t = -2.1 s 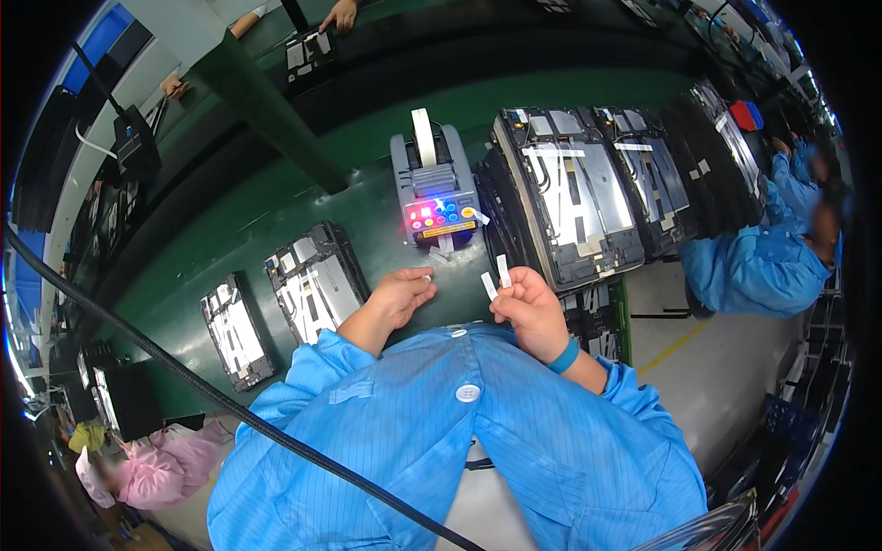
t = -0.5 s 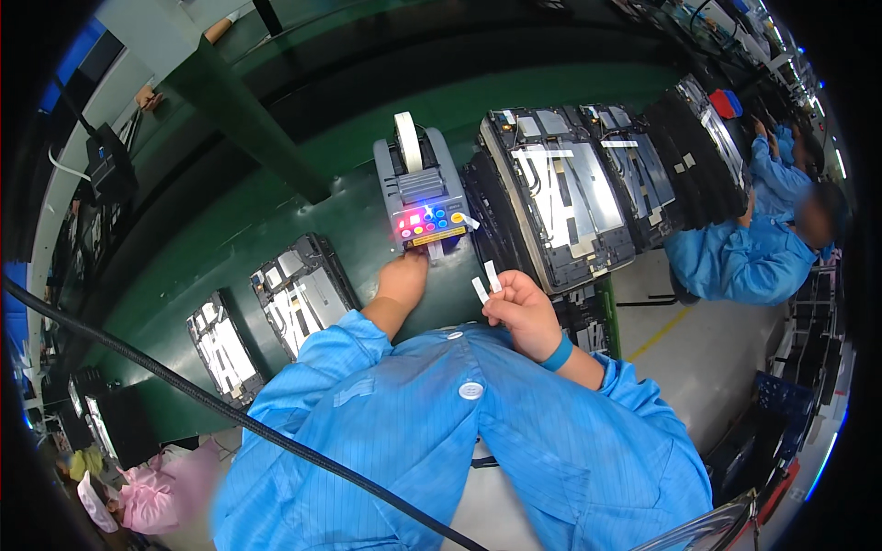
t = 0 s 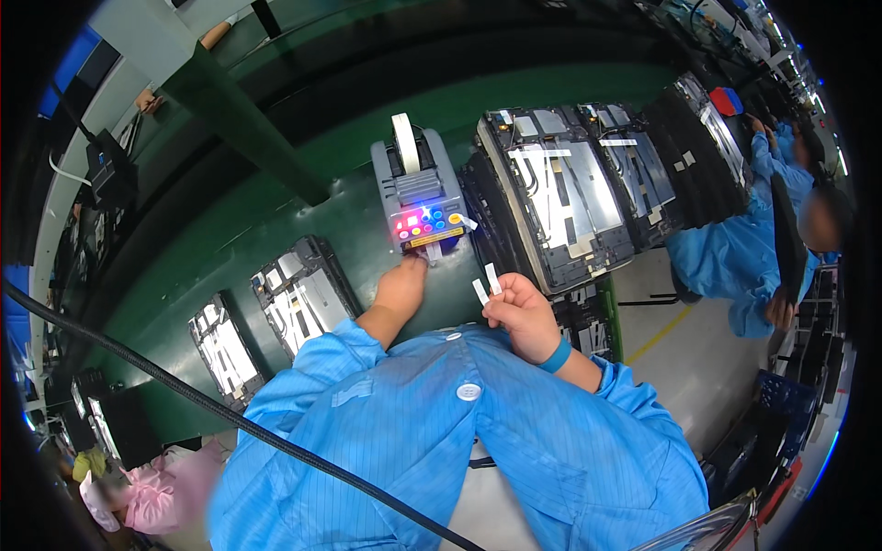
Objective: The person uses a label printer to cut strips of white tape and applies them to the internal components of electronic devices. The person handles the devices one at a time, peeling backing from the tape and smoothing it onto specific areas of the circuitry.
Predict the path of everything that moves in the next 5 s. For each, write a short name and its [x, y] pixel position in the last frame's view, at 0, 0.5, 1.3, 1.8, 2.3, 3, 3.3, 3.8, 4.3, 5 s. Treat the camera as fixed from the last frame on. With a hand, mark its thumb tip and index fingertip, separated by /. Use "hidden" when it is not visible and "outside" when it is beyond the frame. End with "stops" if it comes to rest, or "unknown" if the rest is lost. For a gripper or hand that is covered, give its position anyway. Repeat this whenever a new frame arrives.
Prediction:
white tape strip: [480, 291] [480, 288] [480, 282] [507, 289] [517, 286] [411, 317] [362, 341] [347, 369] [349, 356] [405, 319]
white tape strip: [492, 278] [493, 274] [495, 266] [523, 275] [532, 274] [429, 297] [377, 318] [359, 326] [358, 327] [422, 305]
left hand: [424, 272]/[418, 269] [428, 273]/[421, 269] [366, 7]/outside outside outside [394, 334]/[402, 303] [345, 358]/[366, 349] [346, 371]/[348, 375] [327, 419]/[331, 422] [457, 428]/[453, 422]

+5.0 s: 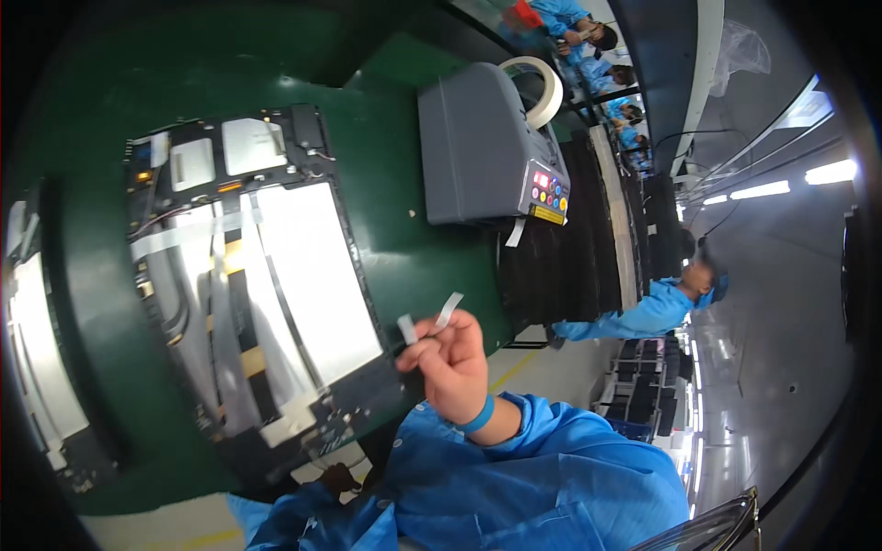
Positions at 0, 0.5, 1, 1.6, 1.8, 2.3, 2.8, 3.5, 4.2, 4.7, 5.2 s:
white tape strip: [407, 329] [399, 339] hidden hidden hidden hidden [374, 222] [337, 229] [332, 204] [329, 187] [273, 277]
white tape strip: [448, 310] [432, 321] [426, 290] [458, 302] [442, 284] [459, 277] [426, 200] [360, 192] [325, 277] [375, 161] [331, 183]
left hand: [339, 476]/[330, 469] [322, 416]/[312, 410] [285, 411]/[276, 403] [286, 411]/[280, 405] [269, 411]/[262, 407] [196, 419]/[194, 408] [114, 468]/[98, 422] [222, 350]/[199, 277] [267, 368]/[255, 330] [193, 328]/[130, 240] [246, 336]/[214, 252]
right hand: [422, 354]/[438, 316] [416, 357]/[426, 325] [399, 327]/[418, 295] [432, 339]/[449, 319] [427, 323]/[437, 308] [432, 299]/[439, 284] [393, 253]/[406, 211] [339, 244]/[352, 210] [303, 346]/[313, 271] [346, 213]/[361, 174] [305, 263]/[320, 204]

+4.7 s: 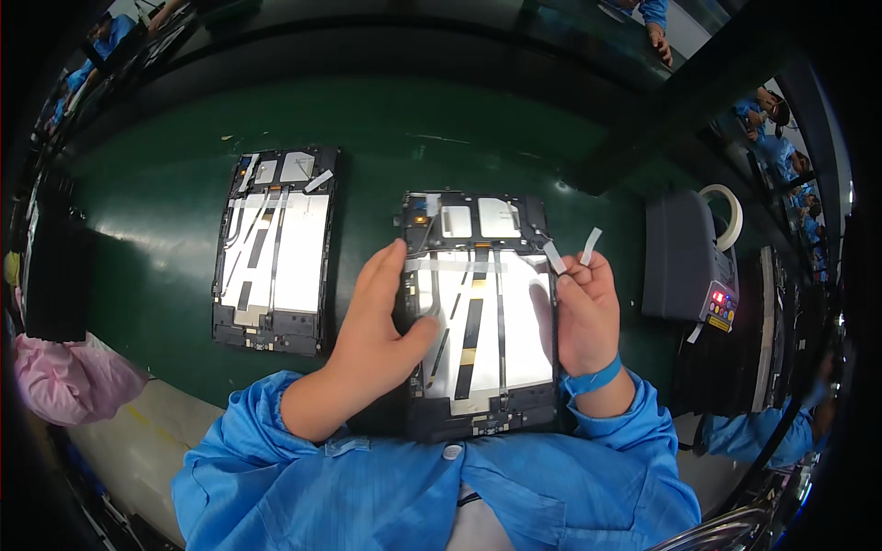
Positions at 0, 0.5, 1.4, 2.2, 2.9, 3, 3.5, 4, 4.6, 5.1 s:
white tape strip: [554, 256] [507, 309] [376, 244] [404, 192] [419, 207] [414, 207] [402, 203] [425, 208] [440, 209] [446, 223]
white tape strip: [590, 245] [560, 258] [548, 272] [435, 230] [455, 239] [444, 254] [442, 250] [451, 235] [461, 220] [528, 239]
left hand: [427, 322]/[395, 247] [477, 339]/[479, 281] [357, 305]/[365, 247] [416, 289]/[409, 208] [417, 284]/[403, 202] [416, 284]/[398, 202] [415, 284]/[399, 204] [414, 285]/[403, 202] [414, 281]/[425, 213] [421, 311]/[425, 254]
right hand: [563, 279]/[578, 253] [532, 306]/[550, 271] [536, 311]/[541, 282] [447, 226]/[433, 192] [465, 225]/[467, 223] [459, 238]/[460, 235] [455, 241]/[463, 235] [454, 223]/[464, 222] [474, 252]/[451, 237] [475, 288]/[467, 247]

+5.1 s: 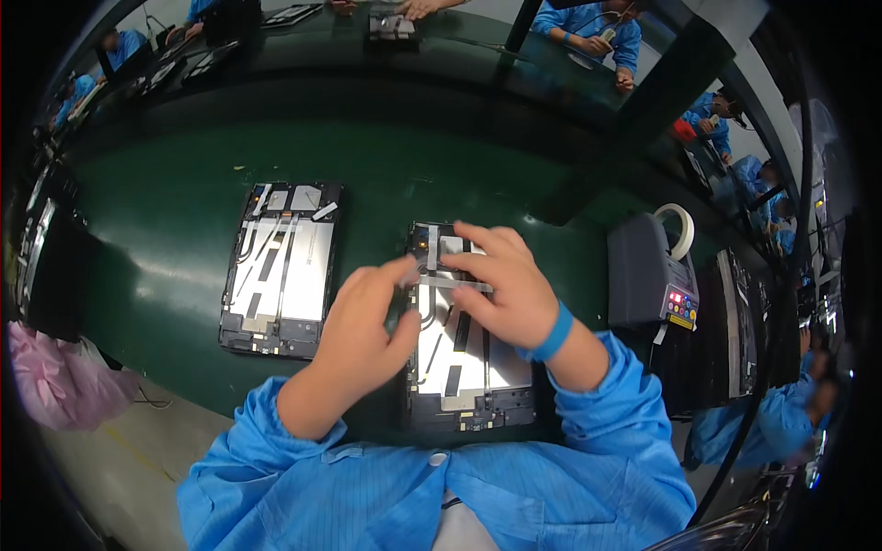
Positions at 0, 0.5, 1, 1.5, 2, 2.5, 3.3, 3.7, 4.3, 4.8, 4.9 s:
white tape strip: [433, 248] [433, 248] hidden hidden hidden hidden hidden hidden hidden [346, 185] [284, 165]
white tape strip: [500, 260] [552, 272] [529, 243] [514, 248] [516, 242] [499, 278] [508, 269] [507, 271] [507, 262] [467, 207] [390, 188]
open tablet with silver panel: [470, 326] [470, 326] [470, 326] [470, 326] [470, 326] [470, 326] [470, 326] [470, 326] [470, 326] [400, 297] [324, 273]
left hand: [414, 318]/[419, 266] [501, 311]/[521, 276] [487, 287]/[505, 266] [482, 294]/[504, 263] [481, 292]/[502, 261] [482, 282]/[496, 261] [493, 271]/[493, 258] [494, 270]/[494, 261] [470, 296]/[467, 239] [343, 341]/[302, 258] [269, 301]/[247, 231]
right hand: [458, 297]/[451, 264] [565, 285]/[559, 283] [543, 249]/[537, 247] [508, 264]/[516, 245] [508, 259]/[516, 242] [507, 266]/[515, 269] [515, 264]/[520, 266] [514, 264]/[524, 269] [536, 263]/[531, 266] [458, 341]/[475, 262] [382, 325]/[410, 240]

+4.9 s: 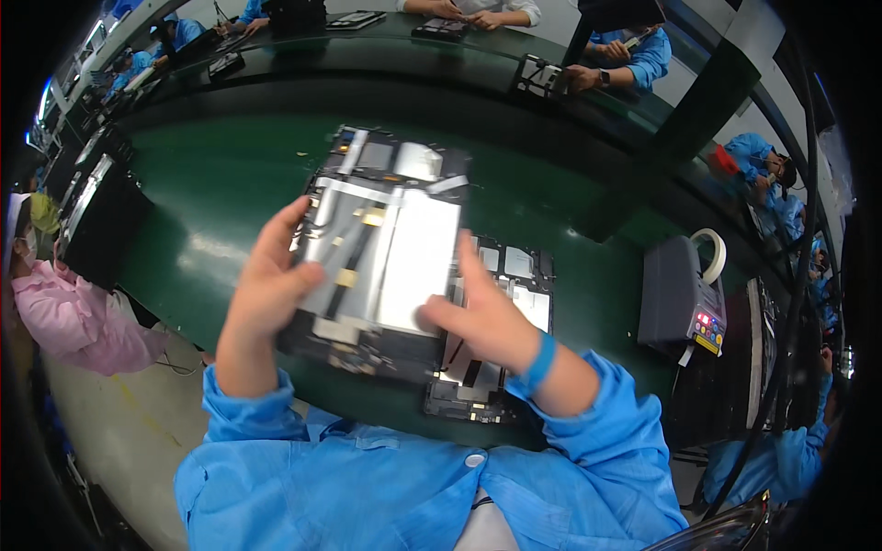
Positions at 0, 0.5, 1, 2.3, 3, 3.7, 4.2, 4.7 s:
open tablet with silver panel: [378, 252] [323, 242] [331, 228] stops
tall stack of tablets and foam sheets: [744, 361] [744, 361] [744, 361] [744, 361] [738, 369] [735, 371] [757, 376] [743, 360]
left hand: [323, 269]/[311, 205] [275, 250]/[279, 203] [440, 372]/[465, 327] [622, 407]/[636, 412] [726, 391]/[698, 370] [722, 371]/[673, 365] [745, 395]/[704, 370] [739, 372]/[697, 365]
right hand: [427, 303]/[461, 234] [575, 408]/[580, 357] [768, 448]/[766, 448] unknown

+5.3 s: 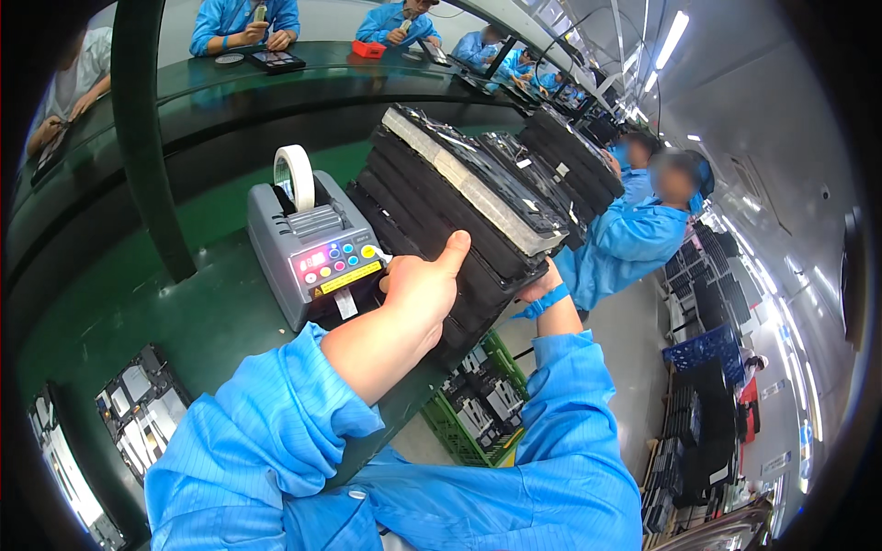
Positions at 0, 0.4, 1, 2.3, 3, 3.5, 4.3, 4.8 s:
tall stack of tablets and foam sheets: [455, 214] [460, 190] [471, 148] [154, 420] [151, 410] [165, 417] [166, 447] [126, 486]
open tablet on black foam sheet: hidden hidden [431, 345] [431, 345] [429, 285] [433, 268] hidden hidden
left hand: [461, 233]/[413, 269] [469, 223]/[408, 248] [488, 173]/[464, 182] [142, 521]/[134, 486] [116, 502]/[121, 491] [146, 516]/[139, 496] [150, 519]/[145, 477] unknown
right hand: [519, 241]/[498, 238] [529, 224]/[506, 219] [572, 178]/[540, 163] [235, 455]/[216, 439] [448, 302]/[480, 284] [478, 273]/[488, 262] [188, 402]/[195, 408] [188, 461]/[214, 445]

